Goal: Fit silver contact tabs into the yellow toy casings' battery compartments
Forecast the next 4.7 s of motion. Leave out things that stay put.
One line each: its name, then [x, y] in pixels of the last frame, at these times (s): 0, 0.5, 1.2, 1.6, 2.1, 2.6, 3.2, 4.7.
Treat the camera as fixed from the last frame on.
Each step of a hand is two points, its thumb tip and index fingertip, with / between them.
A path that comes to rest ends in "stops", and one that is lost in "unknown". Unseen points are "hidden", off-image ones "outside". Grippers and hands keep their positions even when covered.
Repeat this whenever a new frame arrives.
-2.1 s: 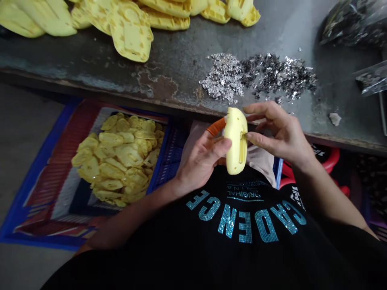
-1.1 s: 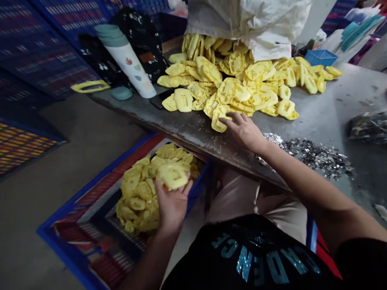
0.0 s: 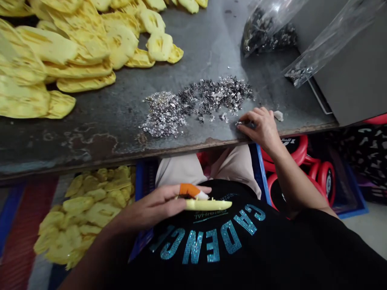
yellow toy casing: [207, 205] [187, 184] [186, 188] [192, 185] [187, 180] [184, 179] [193, 185] [200, 183]
silver contact tab: [238, 124] [219, 138] [186, 162] [190, 163] hidden hidden [191, 164] [202, 162]
left hand: [185, 203]/[194, 193] [166, 171]/[184, 158] [156, 175]/[206, 171] [160, 171]/[208, 163] [157, 170]/[200, 165] [149, 173]/[199, 165] [159, 173]/[203, 157] [171, 178]/[201, 154]
right hand: [238, 125]/[240, 125] [221, 140]/[221, 142] [194, 167]/[183, 170] [200, 167]/[184, 172] unknown

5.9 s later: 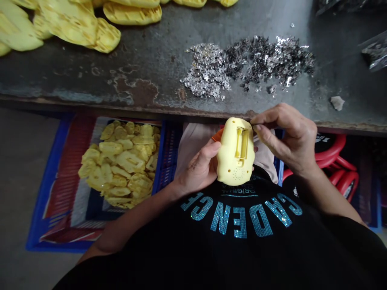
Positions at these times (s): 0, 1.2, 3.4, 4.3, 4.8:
yellow toy casing: [236, 151] [235, 158] [223, 132] [206, 142] [213, 142]
left hand: [220, 136]/[241, 122] [225, 165]/[239, 142] [222, 146]/[214, 125] [188, 125]/[218, 126] [193, 113]/[224, 123]
right hand: [254, 125]/[251, 128] [247, 144]/[244, 132] [244, 134]/[235, 134] [249, 92]/[249, 95] [261, 102]/[262, 107]

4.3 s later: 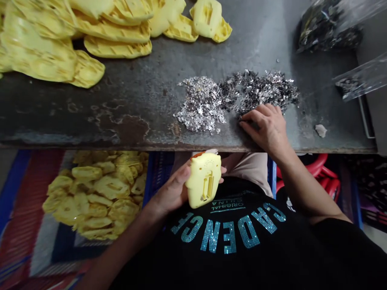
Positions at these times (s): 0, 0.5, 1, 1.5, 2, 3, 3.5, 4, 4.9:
yellow toy casing: [204, 179] [212, 180] [211, 190] [221, 183] [228, 188] [230, 194] [229, 188] [236, 193] [241, 179]
silver contact tab: hidden hidden [244, 137] [246, 148] [242, 187] [245, 192] [237, 187] [246, 185] hidden
left hand: [185, 166]/[215, 157] [190, 155]/[221, 155] [192, 168]/[223, 164] [211, 160]/[232, 157] [216, 159]/[244, 159] [217, 166]/[241, 162] [214, 166]/[238, 153] [226, 176]/[236, 155] [239, 209]/[236, 176]
right hand: [243, 120]/[243, 122] [255, 131]/[256, 134] [249, 136]/[246, 137] [242, 150]/[242, 150] [246, 190]/[243, 189] [248, 195]/[243, 191] [248, 195]/[240, 193] [247, 192]/[240, 163] [239, 179]/[245, 155]

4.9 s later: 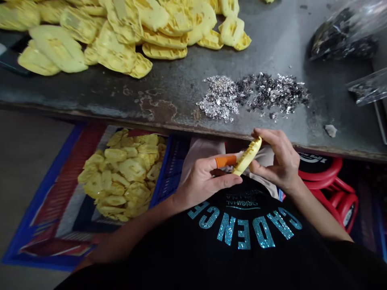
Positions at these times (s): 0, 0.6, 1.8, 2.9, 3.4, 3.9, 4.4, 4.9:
yellow toy casing: [247, 156] [199, 149] [227, 169] [228, 165] [232, 167] [246, 169] [231, 156] hidden
silver contact tab: hidden [231, 121] [234, 155] [231, 154] hidden hidden hidden hidden
left hand: [243, 181]/[243, 157] [192, 147]/[203, 134] [219, 159]/[238, 155] [218, 156]/[235, 146] [227, 166]/[231, 149] [249, 198]/[246, 160] [230, 179]/[230, 161] unknown
right hand: [246, 159]/[253, 131] [236, 122]/[230, 121] [231, 161]/[237, 159] [234, 158]/[233, 157] [232, 167]/[230, 142] [247, 178]/[264, 146] [232, 162]/[248, 134] [193, 52]/[183, 37]

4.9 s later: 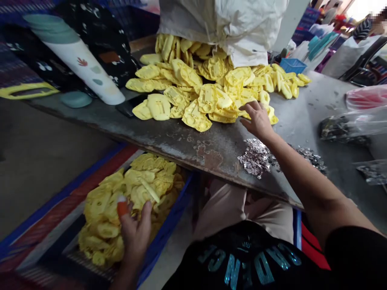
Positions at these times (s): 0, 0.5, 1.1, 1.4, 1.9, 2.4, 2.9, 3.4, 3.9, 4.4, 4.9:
yellow toy casing: [247, 109] [265, 115] [272, 228] [262, 210] [265, 209] [275, 216] [278, 230] [278, 230] [285, 229] [283, 224] [279, 220]
silver contact tab: hidden hidden [305, 182] [305, 182] [303, 188] [306, 197] [305, 218] [306, 221] hidden hidden hidden
right hand: [240, 121]/[237, 113] [272, 114]/[275, 118] [297, 226]/[288, 212] [302, 182]/[299, 181] [302, 189]/[294, 185] [298, 197]/[297, 196] [294, 215]/[293, 214] [297, 218]/[296, 216] [292, 219]/[292, 209] [285, 213]/[285, 201] [281, 177]/[280, 177]

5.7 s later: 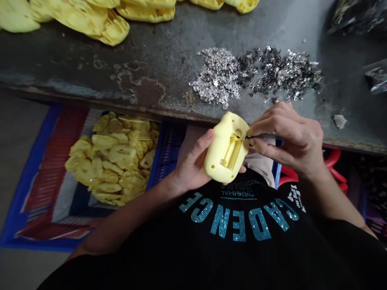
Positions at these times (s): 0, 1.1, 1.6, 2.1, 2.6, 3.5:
yellow toy casing: [227, 148] [236, 153] [245, 156] [216, 140] [205, 133] [234, 163]
silver contact tab: [247, 137] [245, 147] hidden hidden hidden hidden
silver contact tab: hidden hidden hidden hidden [237, 94] [241, 150]
left hand: [220, 127]/[245, 135] [231, 142]/[244, 133] [243, 176]/[242, 147] [215, 152]/[213, 119] [192, 127]/[213, 120] [224, 152]/[250, 147]
right hand: [248, 142]/[247, 141] [250, 150]/[249, 137] [242, 157]/[252, 127] [241, 117]/[237, 104] [242, 94]/[239, 95] [235, 151]/[244, 145]

